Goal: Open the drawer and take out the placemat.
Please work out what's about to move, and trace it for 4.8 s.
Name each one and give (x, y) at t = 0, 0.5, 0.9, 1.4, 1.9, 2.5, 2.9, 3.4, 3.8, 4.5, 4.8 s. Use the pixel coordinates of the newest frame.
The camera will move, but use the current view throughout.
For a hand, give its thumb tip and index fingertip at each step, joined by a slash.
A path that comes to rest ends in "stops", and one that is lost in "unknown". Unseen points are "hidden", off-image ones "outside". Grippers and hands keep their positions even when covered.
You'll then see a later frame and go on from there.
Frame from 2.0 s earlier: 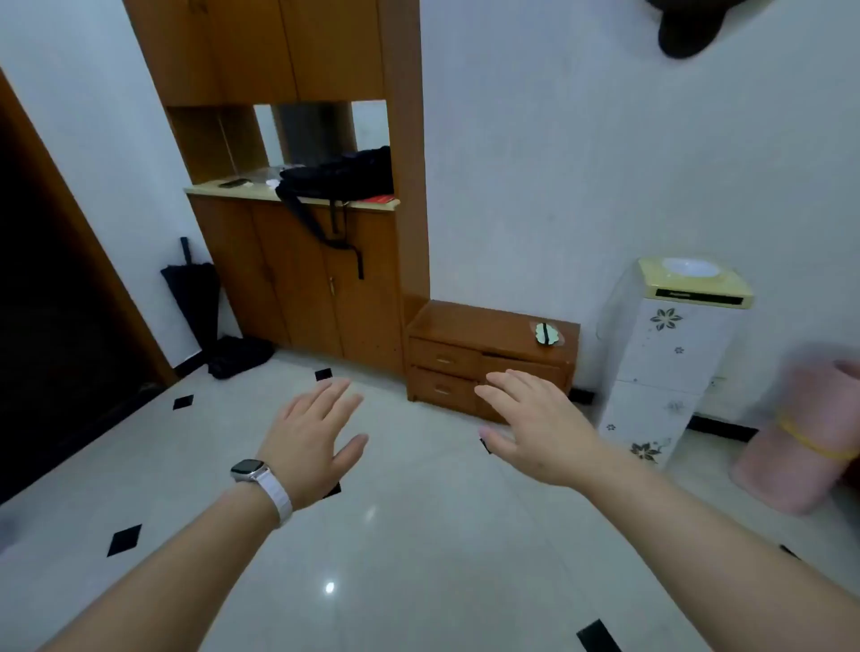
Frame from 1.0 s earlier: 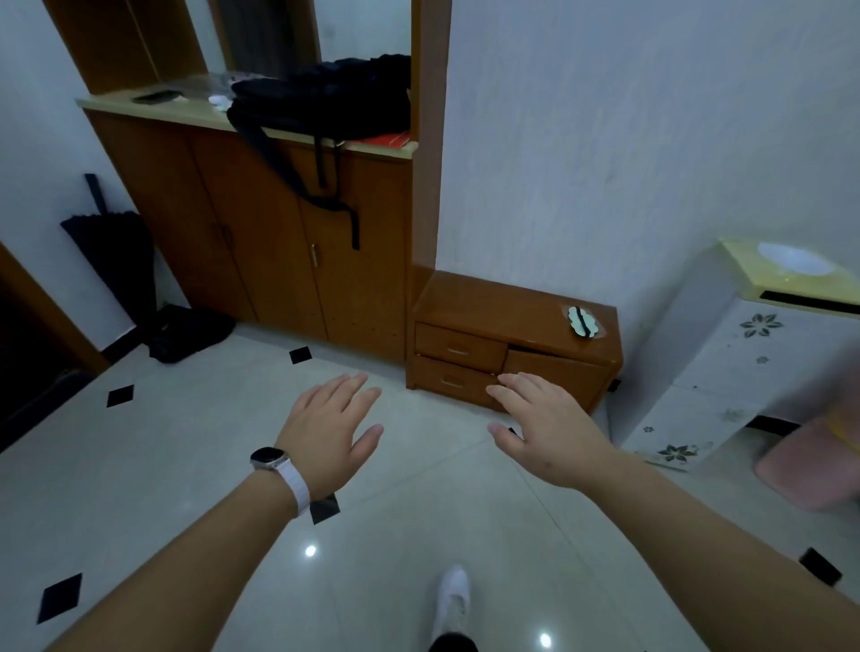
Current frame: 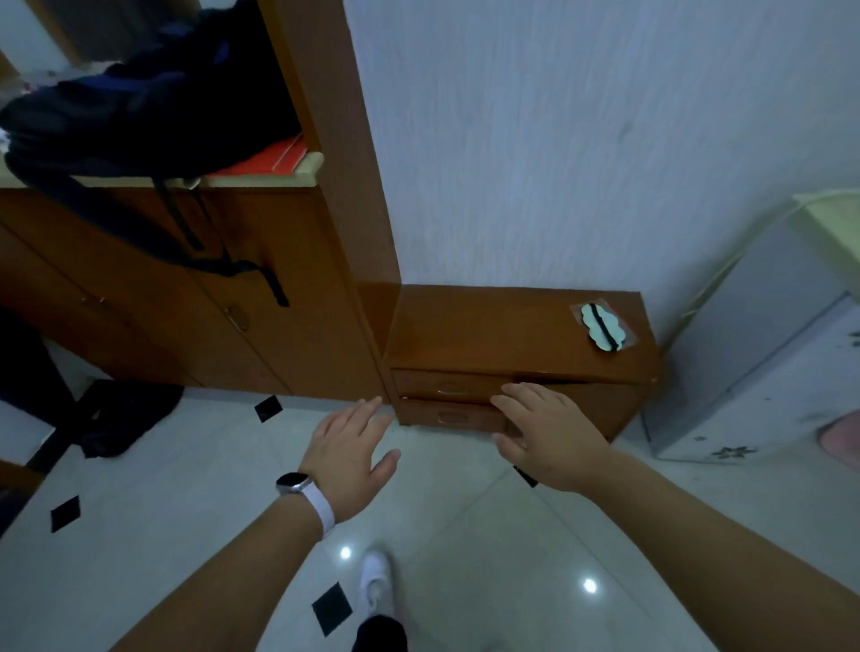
upper wooden drawer: (450, 386) (450, 386) (450, 386) (450, 386) (451, 381) (453, 388) (451, 400) (450, 418) (444, 425) stops
left hand: (393, 455)/(386, 425) (372, 374)/(376, 362) (407, 383)/(410, 373) (437, 413)/(439, 396) (444, 411)/(444, 392) (435, 406)/(436, 386) (434, 415)/(435, 396) (429, 435)/(433, 414) (429, 441)/(431, 422) (432, 404)/(430, 387) (423, 394)/(423, 381)
right hand: (494, 434)/(492, 397) (444, 376)/(459, 361) (452, 382)/(463, 373) (463, 411)/(470, 396) (457, 409)/(459, 391) (457, 422)/(457, 406) (458, 438)/(456, 425) (452, 458)/(454, 447) (449, 451)/(450, 446) (459, 408)/(463, 391) (459, 403)/(464, 387)

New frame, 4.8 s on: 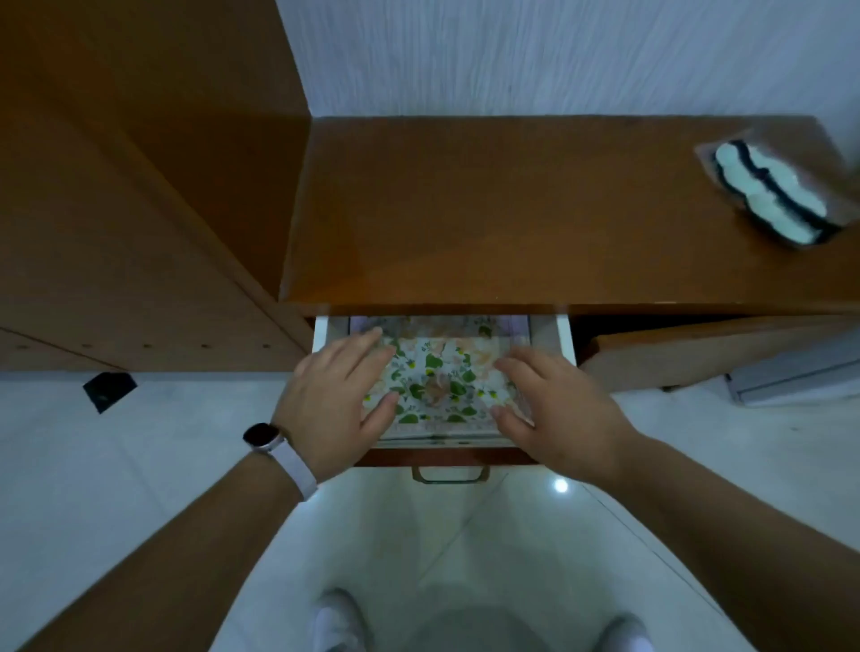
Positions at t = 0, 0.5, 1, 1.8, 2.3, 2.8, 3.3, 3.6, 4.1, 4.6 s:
placemat with peach lilies and green leaves: (439, 376) (439, 376) (439, 376) (436, 378) (438, 370) (442, 358) (448, 359) (452, 362) (460, 371) (453, 372)
stack of rose-patterned placemats: hidden hidden hidden hidden (437, 432) (445, 416) (447, 423) (452, 426) (460, 444) (454, 456)
left hand: (393, 389)/(388, 350) (383, 397)/(378, 374) (388, 387)/(382, 375) (402, 403)/(368, 385) (383, 401)/(378, 383) (362, 384)/(346, 367) (372, 394)/(338, 383) (385, 393)/(355, 366) (397, 381)/(390, 369) (381, 396)/(371, 350)
right hand: (492, 407)/(495, 359) (496, 398)/(511, 379) (505, 416)/(520, 390) (475, 397)/(517, 380) (515, 390)/(514, 370) (524, 385)/(538, 357) (530, 371)/(561, 356) (540, 391)/(550, 362) (526, 386)/(536, 366) (525, 394)/(543, 369)

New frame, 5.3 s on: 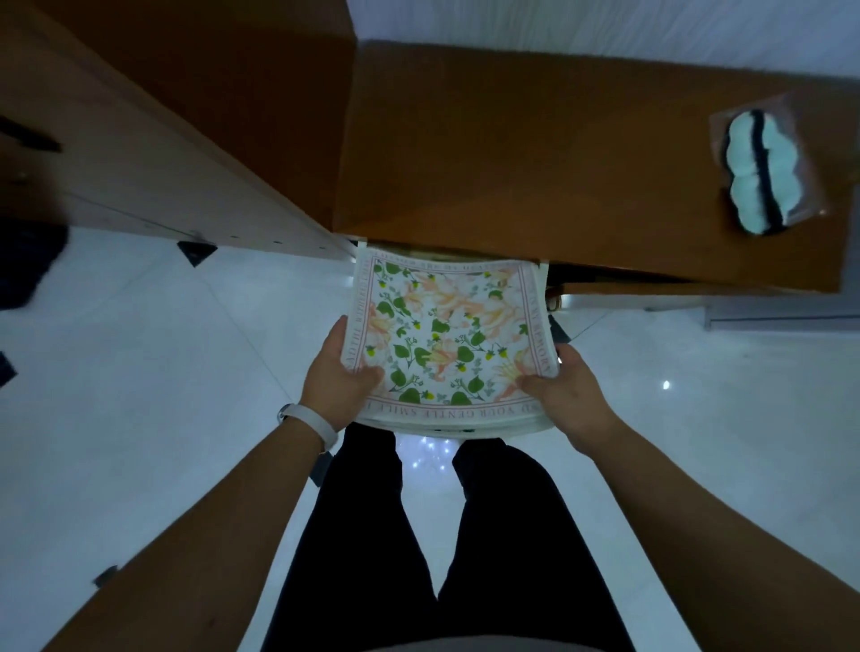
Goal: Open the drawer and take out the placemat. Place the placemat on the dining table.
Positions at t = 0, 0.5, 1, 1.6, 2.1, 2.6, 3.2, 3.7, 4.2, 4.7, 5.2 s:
placemat with peach lilies and green leaves: (447, 339) (450, 354) (170, 502) outside hidden hidden hidden hidden hidden hidden outside
stack of rose-patterned placemats: (450, 432) (469, 470) (326, 577) outside outside outside outside outside outside outside outside
left hand: (380, 369)/(375, 321) (369, 410)/(343, 354) (103, 579)/outside outside unknown
right hand: (516, 375)/(531, 352) (550, 397)/(571, 364) (364, 589)/(393, 529) outside unknown

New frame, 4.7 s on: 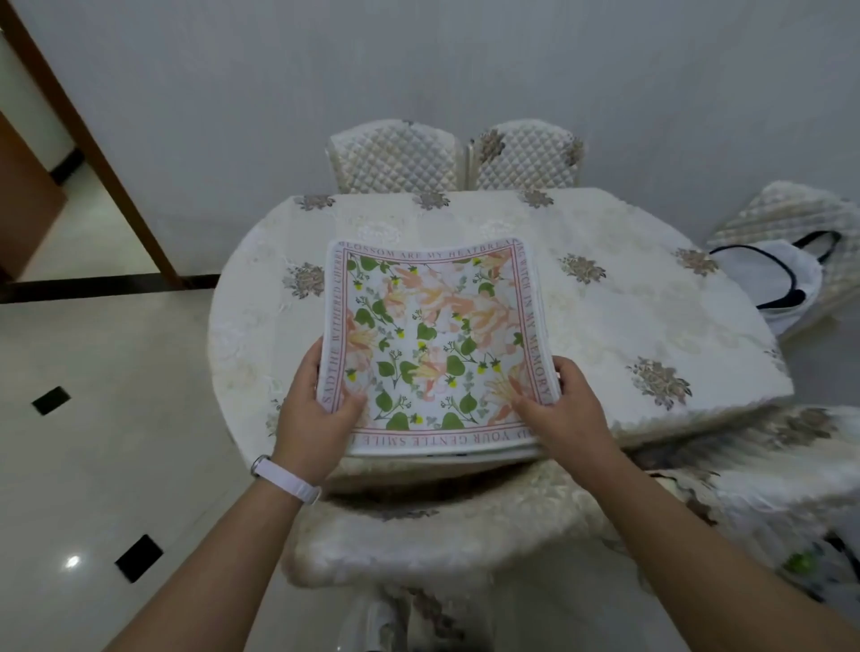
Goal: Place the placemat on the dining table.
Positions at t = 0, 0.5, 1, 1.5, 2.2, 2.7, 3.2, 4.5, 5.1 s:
placemat with peach lilies and green leaves: (433, 344) (406, 312) (405, 301) (406, 310) (404, 312) (408, 312) (412, 310) outside outside
stack of rose-patterned placemats: (437, 457) (419, 412) (413, 383) (413, 389) (419, 307) stops
left hand: (362, 391)/(341, 335) (349, 348)/(332, 308) (365, 328)/(349, 302) (362, 346)/(351, 322) (359, 323)/(338, 308) (360, 312)/(354, 309) (352, 325)/(349, 313) (784, 448)/(781, 424) outside
right hand: (508, 385)/(529, 366) (459, 340)/(479, 330) (453, 323)/(465, 310) (454, 329)/(469, 326) (455, 327)/(466, 309) (457, 313)/(462, 310) (473, 305)/(481, 301) outside outside

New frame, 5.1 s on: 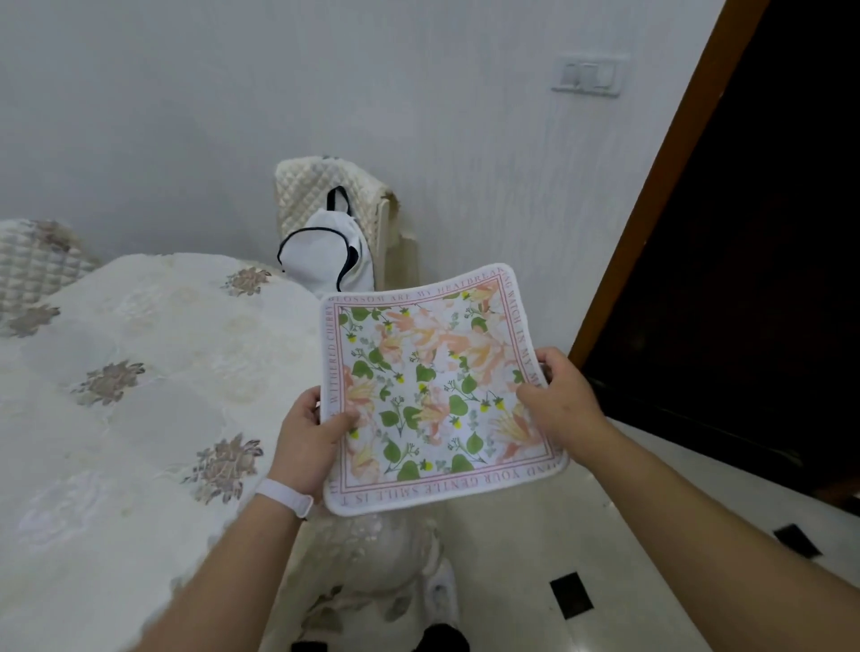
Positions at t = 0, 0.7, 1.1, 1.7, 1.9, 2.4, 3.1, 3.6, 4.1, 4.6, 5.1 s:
placemat with peach lilies and green leaves: (430, 390) (398, 265) (404, 224) (369, 210) (329, 220) (245, 241) (223, 270) (226, 281) (223, 276) (224, 286) (224, 286)
left hand: (356, 415)/(347, 396) (346, 295)/(339, 286) (358, 263)/(351, 250) (333, 248)/(320, 239) (296, 264)/(283, 251) (214, 286)/(201, 280) (194, 309)/(183, 309) (198, 327)/(183, 327) (233, 310)/(210, 313) (222, 288)/(197, 291) (197, 283)/(174, 283)
right hand: (517, 379)/(519, 365) (462, 256)/(461, 247) (451, 212)/(450, 205) (401, 201)/(396, 195) (363, 210)/(358, 205) (289, 228)/(281, 226) (269, 260)/(263, 259) (270, 267)/(261, 264) (258, 275)/(248, 276) (225, 299)/(204, 295) (202, 284)/(185, 279)

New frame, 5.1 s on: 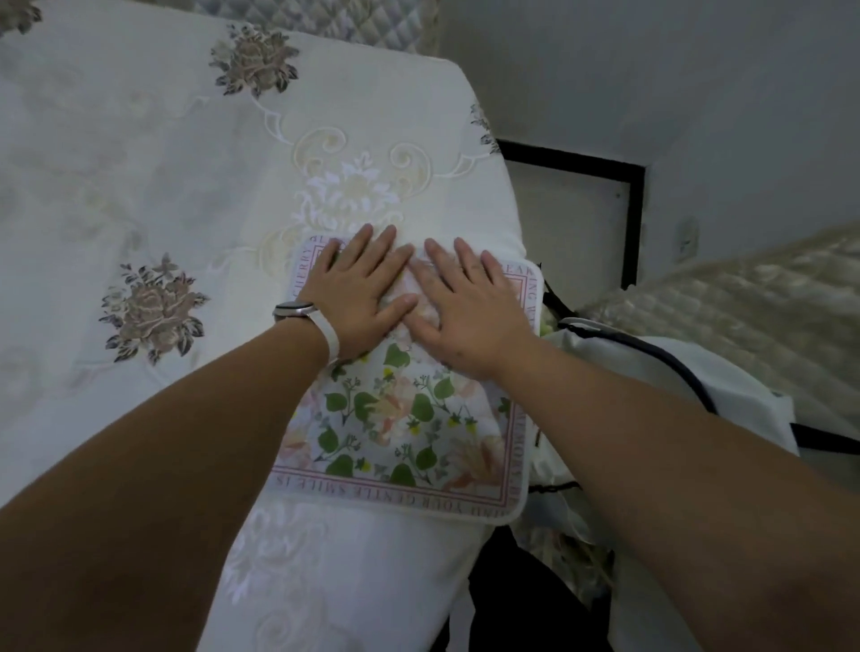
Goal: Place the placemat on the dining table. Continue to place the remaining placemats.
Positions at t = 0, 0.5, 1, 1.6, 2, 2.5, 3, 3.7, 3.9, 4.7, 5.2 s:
left hand: (412, 293)/(405, 238) (369, 343)/(341, 285) (392, 442)/(395, 387) (301, 485)/(282, 416) (255, 559)/(238, 475) outside outside unknown
right hand: (411, 308)/(421, 250) (462, 348)/(502, 290) (386, 468)/(411, 398) (432, 485)/(464, 414) (476, 505)/(486, 483) outside/(316, 583) outside unknown

